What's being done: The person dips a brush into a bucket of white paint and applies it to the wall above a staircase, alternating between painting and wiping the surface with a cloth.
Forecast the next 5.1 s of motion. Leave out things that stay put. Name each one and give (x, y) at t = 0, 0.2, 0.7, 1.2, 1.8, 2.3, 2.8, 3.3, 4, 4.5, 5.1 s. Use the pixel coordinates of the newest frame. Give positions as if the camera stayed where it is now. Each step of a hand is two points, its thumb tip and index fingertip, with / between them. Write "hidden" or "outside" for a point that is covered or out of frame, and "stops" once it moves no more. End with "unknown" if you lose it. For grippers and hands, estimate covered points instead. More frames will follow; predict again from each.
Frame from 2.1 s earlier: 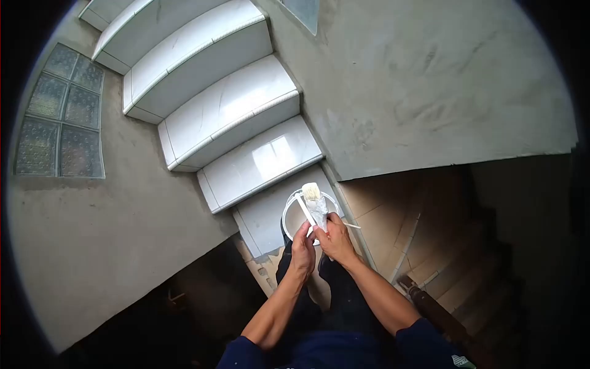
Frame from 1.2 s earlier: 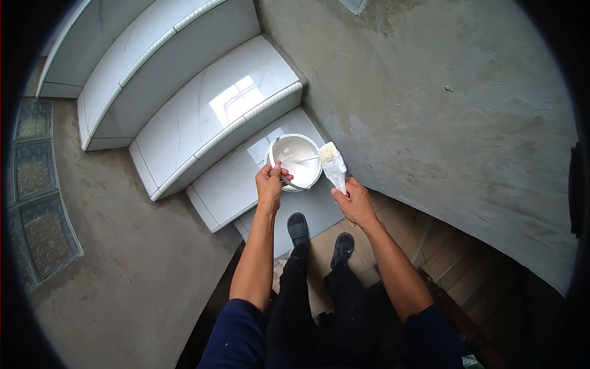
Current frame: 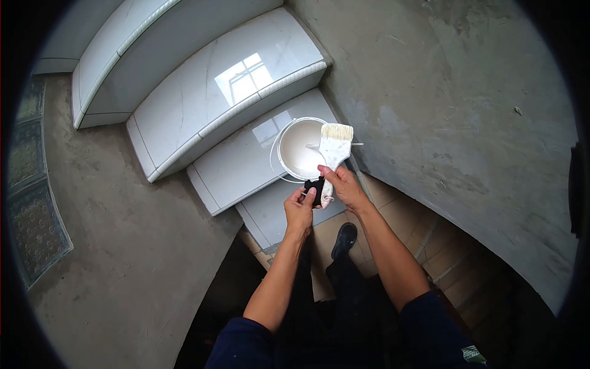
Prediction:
wide white paintbrush: (333, 157) (335, 155) (306, 153) (298, 151) (299, 149) (312, 162) (316, 140) (309, 142) (298, 144) (293, 142) (291, 144)
small black cloth: (314, 190) (304, 189) (284, 214) (288, 215) (286, 228) (286, 210) (284, 180) (279, 180) (282, 192) (281, 187) (280, 204)
left hand: (313, 187)/(315, 187) (298, 186)/(302, 182) (281, 204)/(284, 203) (291, 207)/(293, 206) (279, 213)/(289, 213) (294, 202)/(291, 201) (290, 171)/(282, 164) (284, 169)/(277, 166) (277, 188)/(276, 176) (279, 184)/(275, 169) (277, 199)/(274, 186)
right hand: (325, 167)/(318, 169) (329, 166)/(319, 168) (321, 166)/(324, 165) (306, 155)/(310, 153) (309, 154)/(310, 162) (322, 167)/(323, 165) (325, 143)/(326, 143) (316, 146)/(318, 146) (313, 151)/(315, 144) (309, 151)/(313, 145) (306, 150)/(304, 154)

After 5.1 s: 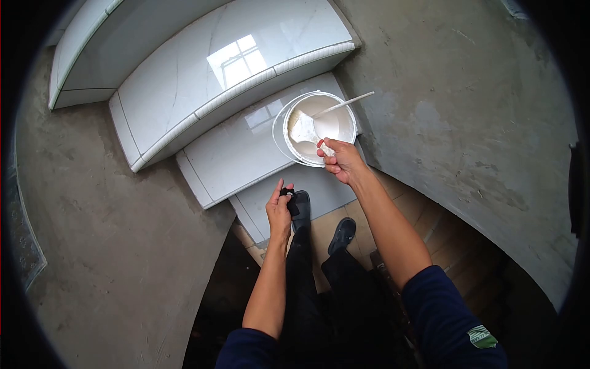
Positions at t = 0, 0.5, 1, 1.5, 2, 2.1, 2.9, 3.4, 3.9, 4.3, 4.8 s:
wide white paintbrush: (308, 132) (353, 153) (390, 226) (455, 318) hidden hidden hidden hidden hidden hidden hidden
small black cloth: (289, 201) (289, 224) (323, 282) (371, 334) hidden hidden hidden hidden hidden hidden hidden
left hand: (286, 195)/(282, 179) (287, 218)/(287, 201) (314, 282)/(316, 262) (375, 338)/(372, 315) unknown
right hand: (326, 140)/(322, 144) (375, 178)/(364, 179) (406, 246)/(392, 250) (457, 325)/(454, 325) unknown

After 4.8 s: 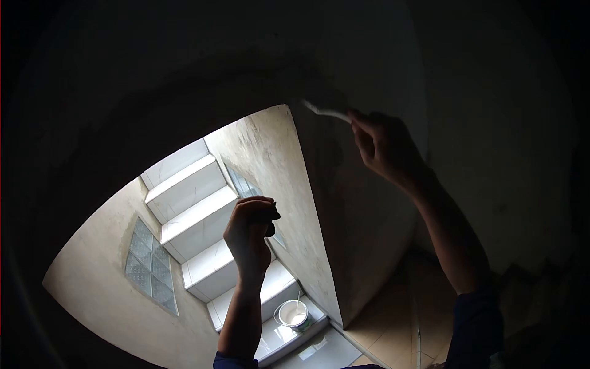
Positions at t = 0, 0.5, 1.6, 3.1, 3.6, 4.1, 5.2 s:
wide white paintbrush: (325, 110) (374, 164) (349, 149) (327, 179) hidden hidden (337, 135)
small black cloth: (268, 217) (157, 317) (149, 284) hidden hidden hidden hidden
left hand: (262, 214)/(268, 205) (138, 358)/(127, 301) (154, 363)/(130, 321) (152, 367)/(121, 329) unknown
right hand: (357, 129)/(351, 119) (405, 184)/(402, 172) (378, 176)/(371, 182) (330, 163)/(329, 157) unknown

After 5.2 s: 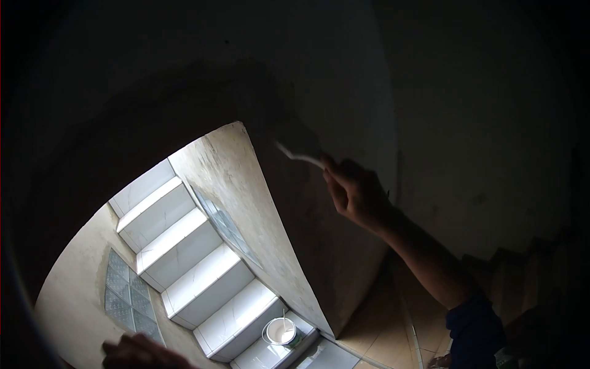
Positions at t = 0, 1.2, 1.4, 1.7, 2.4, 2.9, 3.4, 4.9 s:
wide white paintbrush: (301, 150) (339, 291) (322, 254) (306, 151) (317, 146) (333, 239) (259, 86) (301, 130)
left hand: (171, 339)/(166, 317) (261, 206)/(255, 197) stops
right hand: (330, 196)/(327, 178) (351, 297)/(349, 293) (338, 252)/(338, 248) (341, 186)/(335, 166) (343, 184)/(339, 161) (356, 236)/(356, 234) (296, 112)/(287, 91) (327, 166)/(320, 139)

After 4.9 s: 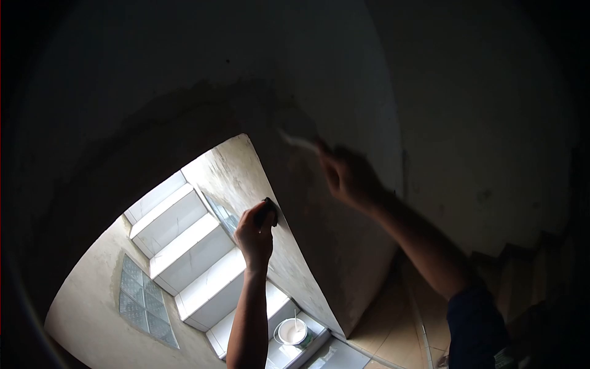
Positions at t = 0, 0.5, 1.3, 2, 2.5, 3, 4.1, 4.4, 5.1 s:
wide white paintbrush: (301, 138) (268, 56) (277, 135) (321, 254) (317, 255) (345, 304) (355, 342) (295, 332) (289, 334)
small black cloth: (267, 213) (267, 214) (269, 223) (279, 242) (279, 244) (282, 249) (269, 304) (271, 353) outside
left hand: (269, 214)/(263, 204) (269, 214)/(264, 205) (273, 224)/(267, 214) (282, 244)/(276, 233) (282, 245)/(275, 235) (285, 251)/(279, 242) (269, 303)/(263, 299) (271, 351)/(268, 350) outside
right hand: (327, 171)/(318, 146) (308, 96)/(296, 71) (310, 170)/(303, 147) (333, 239)/(330, 234) (332, 269)/(329, 256) (354, 306)/(355, 306) (364, 348)/(363, 342) (306, 336)/(306, 333) (293, 333)/(294, 332)

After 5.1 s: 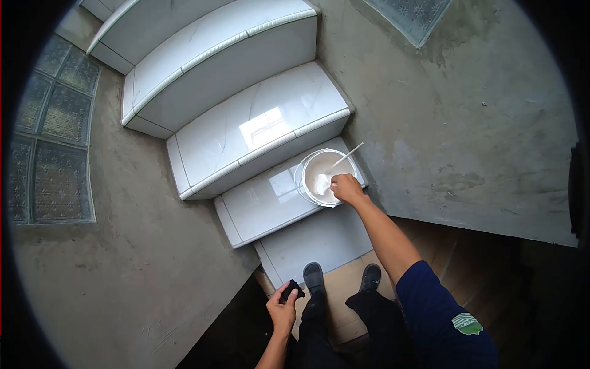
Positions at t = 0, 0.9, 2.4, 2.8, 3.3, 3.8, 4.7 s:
wide white paintbrush: (324, 184) (329, 181) (353, 194) (378, 217) hidden hidden hidden
small black cloth: (292, 292) (291, 291) (315, 293) (326, 307) (467, 363) hidden hidden
left hand: (297, 290)/(290, 283) (297, 290)/(291, 283) (321, 292)/(312, 282) (333, 305)/(320, 291) (478, 363)/(479, 342) unknown
right hand: (336, 187)/(334, 184) (342, 186)/(342, 191) (364, 213)/(363, 210) (393, 246)/(381, 247) unknown

